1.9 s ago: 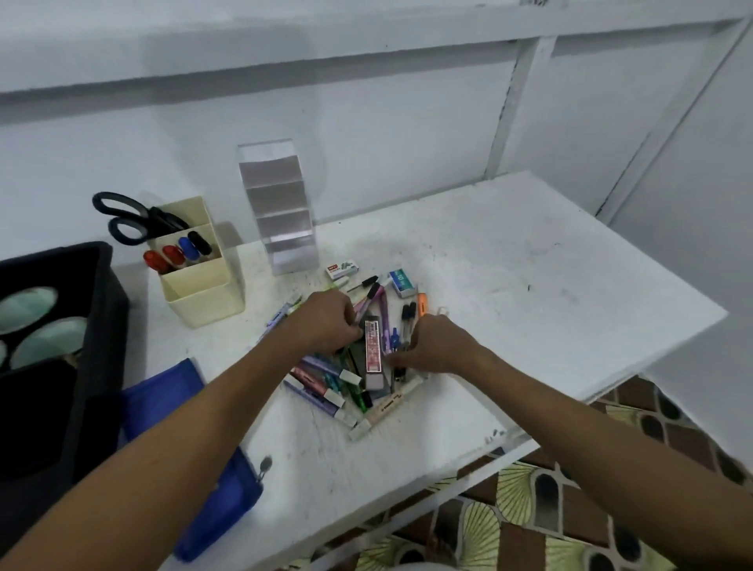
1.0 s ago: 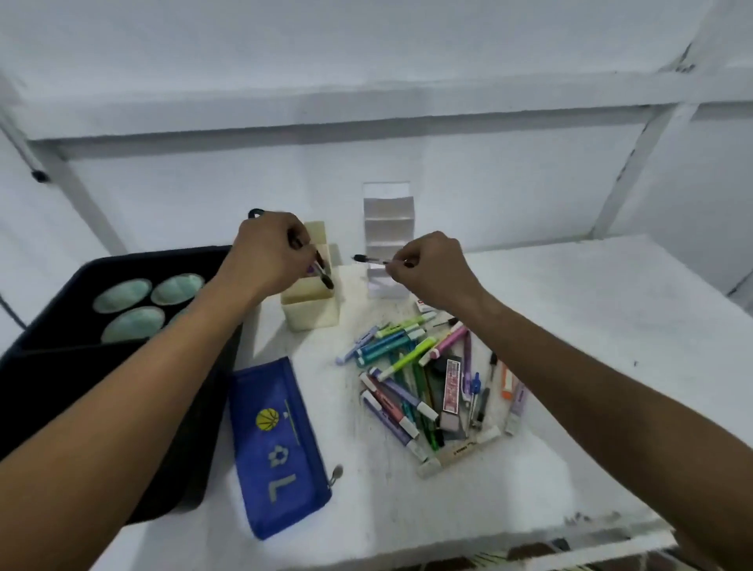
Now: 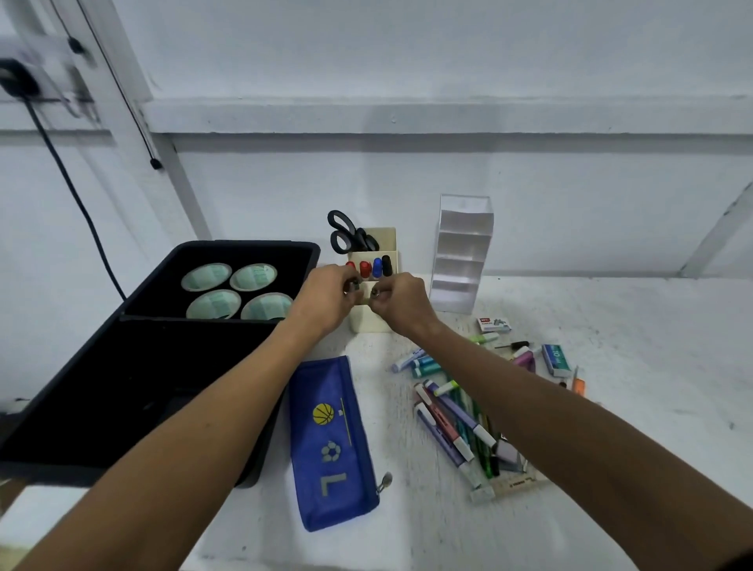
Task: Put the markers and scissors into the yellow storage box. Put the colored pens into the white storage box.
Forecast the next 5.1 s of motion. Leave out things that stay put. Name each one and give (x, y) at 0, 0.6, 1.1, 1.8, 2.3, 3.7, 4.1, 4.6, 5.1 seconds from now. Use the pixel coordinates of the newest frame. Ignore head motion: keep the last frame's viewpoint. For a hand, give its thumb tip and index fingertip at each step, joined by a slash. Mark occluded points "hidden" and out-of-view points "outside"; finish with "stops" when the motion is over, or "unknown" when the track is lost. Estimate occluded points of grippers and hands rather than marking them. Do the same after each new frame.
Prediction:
black-capped thin marker: (511, 346) (511, 346) (511, 346) (510, 331) (471, 298) (374, 290) (378, 297) stops
black-capped thin marker: (558, 434) (558, 434) (558, 434) (553, 429) (511, 335) (389, 290) (390, 296) stops
left hand: (359, 290)/(357, 284) (356, 294)/(351, 261) (491, 338)/(493, 338) (494, 338)/(484, 343) (467, 296)/(456, 290) (383, 298)/(383, 293) (371, 297)/(370, 266) (406, 351)/(404, 337) (405, 349)/(395, 356)
right hand: (376, 298)/(375, 299) (397, 309)/(396, 294) (552, 417)/(533, 404) (547, 435)/(528, 426) (503, 314)/(501, 309) (391, 297)/(388, 280) (407, 309)/(404, 293) (436, 354)/(426, 349) (434, 367)/(425, 356)

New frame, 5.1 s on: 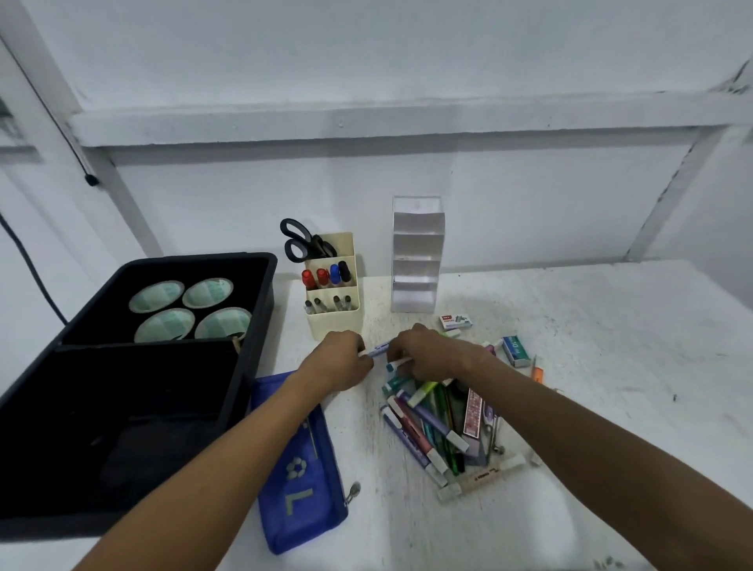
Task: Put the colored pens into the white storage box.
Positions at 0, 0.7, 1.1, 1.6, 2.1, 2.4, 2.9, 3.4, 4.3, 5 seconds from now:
pale blue highlighter: (375, 351) (393, 217) (395, 221) (401, 228) (399, 228) (401, 230) (401, 231) (401, 230) hidden (401, 230)
blue highlighter: (400, 363) (441, 221) (430, 221) (420, 226) (413, 226) (417, 228) (414, 227) stops
left hand: (368, 355)/(359, 362) (388, 208)/(382, 212) (399, 219)/(395, 219) (402, 230)/(396, 235) (400, 229)/(398, 229) (399, 231)/(400, 231) (400, 227)/(398, 230) (400, 229)/(397, 227) (394, 243)/(401, 225) (399, 385)/(395, 368)
right hand: (399, 370)/(389, 359) (443, 221)/(447, 212) (429, 230)/(429, 216) (415, 229)/(414, 225) (414, 230)/(405, 224) (416, 237)/(410, 230) (415, 235)/(403, 236) (412, 240)/(407, 230) (423, 247)/(407, 222) (436, 396)/(411, 383)

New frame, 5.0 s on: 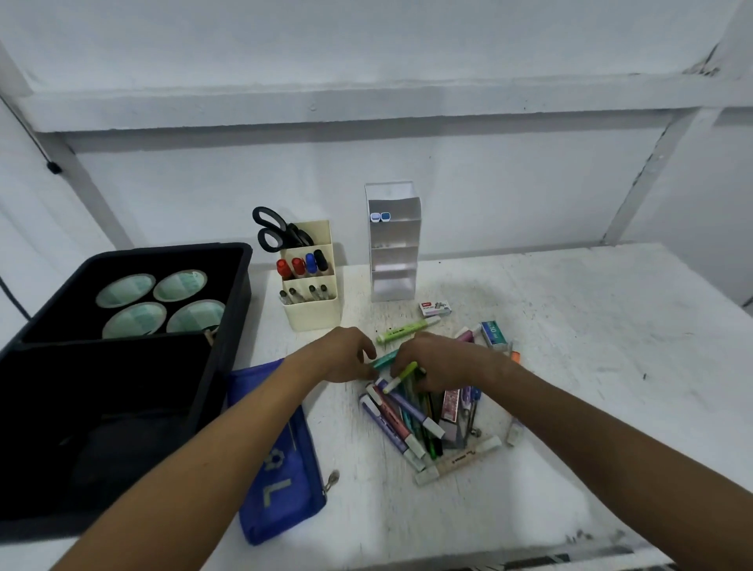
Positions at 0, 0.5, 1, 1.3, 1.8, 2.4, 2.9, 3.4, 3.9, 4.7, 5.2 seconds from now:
teal highlighter: (385, 359) (379, 295) (376, 231) (385, 201) (389, 200) (388, 216) stops
neon yellow-green highlighter: (401, 376) (410, 314) (426, 263) (433, 215) (438, 204) (406, 219) stops
left hand: (378, 372)/(374, 356) (357, 302)/(368, 322) (371, 224)/(374, 220) (390, 200)/(387, 198) (391, 204)/(389, 201) (394, 222)/(393, 210) (394, 221)/(396, 209) (395, 220)/(396, 210) (396, 218)/(392, 206) (378, 396)/(363, 375) (382, 421)/(358, 402)
right hand: (415, 382)/(390, 370) (405, 296)/(401, 295) (434, 279)/(432, 271) (441, 224)/(434, 210) (433, 210)/(438, 201) (404, 223)/(397, 218) (404, 221)/(398, 208) (400, 223)/(395, 209) (399, 223)/(395, 210) (406, 395)/(409, 391) (398, 403)/(407, 402)

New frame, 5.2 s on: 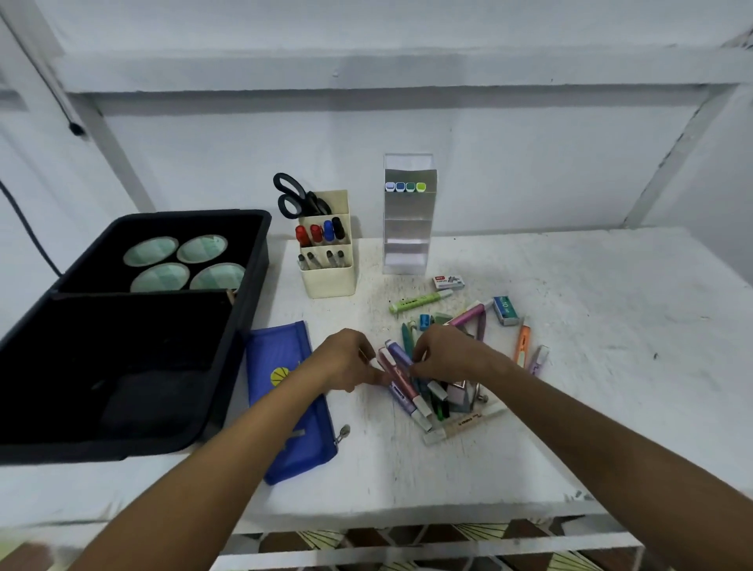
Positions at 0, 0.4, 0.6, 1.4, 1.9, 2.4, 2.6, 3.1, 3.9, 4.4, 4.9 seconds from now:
purple highlighter: (406, 403) (378, 298) (383, 249) (382, 200) (391, 214) stops
violet highlighter: (414, 367) (412, 271) (413, 238) (418, 182) (413, 216) (402, 216) stops
coral red highlighter: (402, 381) (402, 381) (402, 381) (402, 381) (402, 381) (402, 381) (402, 381) (402, 381) (402, 381) (382, 401) (379, 288)
light green highlighter: (420, 301) (420, 301) (420, 301) (420, 301) (420, 301) (420, 301) (420, 301) (420, 301) (420, 301) (404, 312) (413, 244)
left hand: (392, 382)/(369, 365) (374, 284)/(364, 263) (380, 225)/(376, 213) (384, 197)/(378, 206) (391, 213)/(391, 214) (392, 215)/(394, 210) (392, 215)/(395, 210) (390, 215)/(391, 213) (377, 305)/(374, 287) (377, 370)/(350, 379) (386, 260)/(376, 252)
right hand: (408, 368)/(416, 368) (414, 278)/(411, 287) (416, 248)/(410, 250) (412, 194)/(411, 181) (409, 220)/(404, 210) (403, 223)/(399, 221) (401, 223)/(398, 217) (401, 220)/(398, 214) (404, 303)/(395, 294) (403, 313)/(397, 301) (413, 244)/(402, 231)

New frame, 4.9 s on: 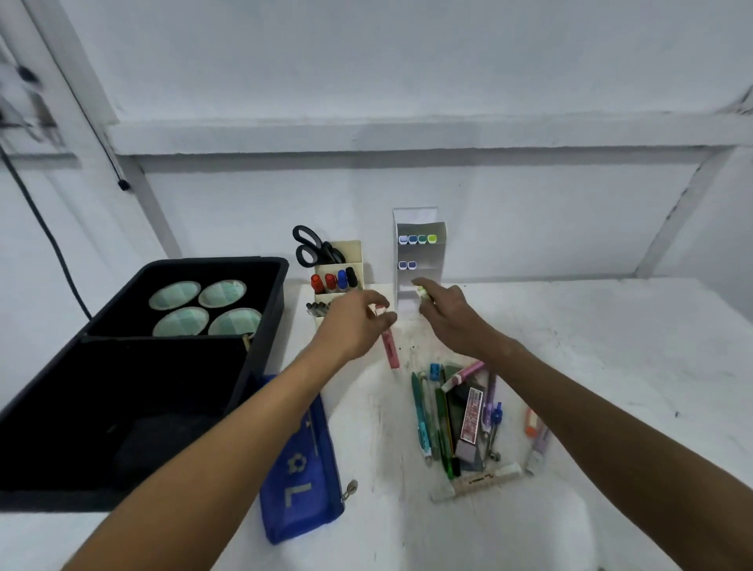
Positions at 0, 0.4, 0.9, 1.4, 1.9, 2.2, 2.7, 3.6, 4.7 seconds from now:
coral red highlighter: (388, 343) (402, 255) (417, 253) (422, 266) stops
light green highlighter: (422, 295) (442, 255) (452, 246) (439, 258) (433, 261) stops
magenta highlighter: (464, 376) (464, 376) (464, 376) (464, 376) (464, 376) (464, 376) (464, 376) (457, 380) (564, 364)
left hand: (396, 311)/(386, 303) (417, 260)/(409, 252) (422, 251)/(418, 248) (423, 264)/(426, 266) (420, 267)/(427, 266) (420, 266)/(424, 266) (422, 266)/(421, 264) (436, 417)/(421, 416) (466, 373)/(461, 371)
right hand: (423, 296)/(412, 282) (435, 266)/(428, 250) (446, 257)/(442, 240) (436, 269)/(433, 254) (432, 270)/(429, 256) (430, 270)/(426, 258) (429, 269)/(423, 260) (466, 382)/(446, 370) (579, 345)/(571, 324)

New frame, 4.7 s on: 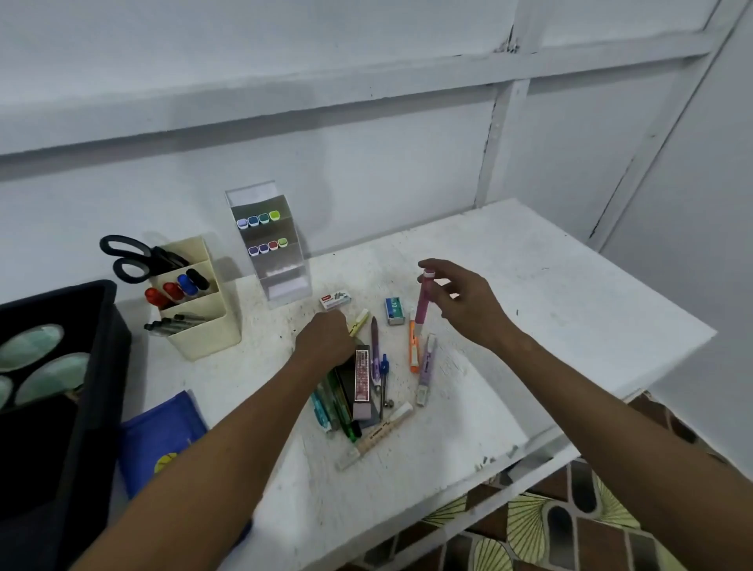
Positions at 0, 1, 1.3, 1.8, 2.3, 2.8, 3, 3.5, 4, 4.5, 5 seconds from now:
magenta highlighter: (424, 301) (288, 281) (285, 272) (281, 254) (276, 269) stops
pale yellow highlighter: (358, 323) (243, 278) (243, 276) (251, 265) (261, 273) stops
left hand: (348, 338)/(343, 338) (236, 271)/(230, 262) (228, 273)/(227, 259) (247, 266)/(245, 254) (260, 276)/(261, 273) (261, 275)/(262, 268) (262, 276)/(264, 270) (259, 277)/(263, 271) (260, 280)/(262, 273) (293, 299)/(289, 287) (415, 346)/(396, 347)
right hand: (429, 281)/(419, 264) (302, 257)/(296, 253) (305, 262)/(296, 252) (290, 261)/(285, 249) (272, 274)/(267, 266) (275, 274)/(268, 269) (274, 275)/(266, 270) (272, 275)/(268, 268) (284, 286)/(271, 273) (337, 302)/(326, 288) (422, 346)/(436, 333)

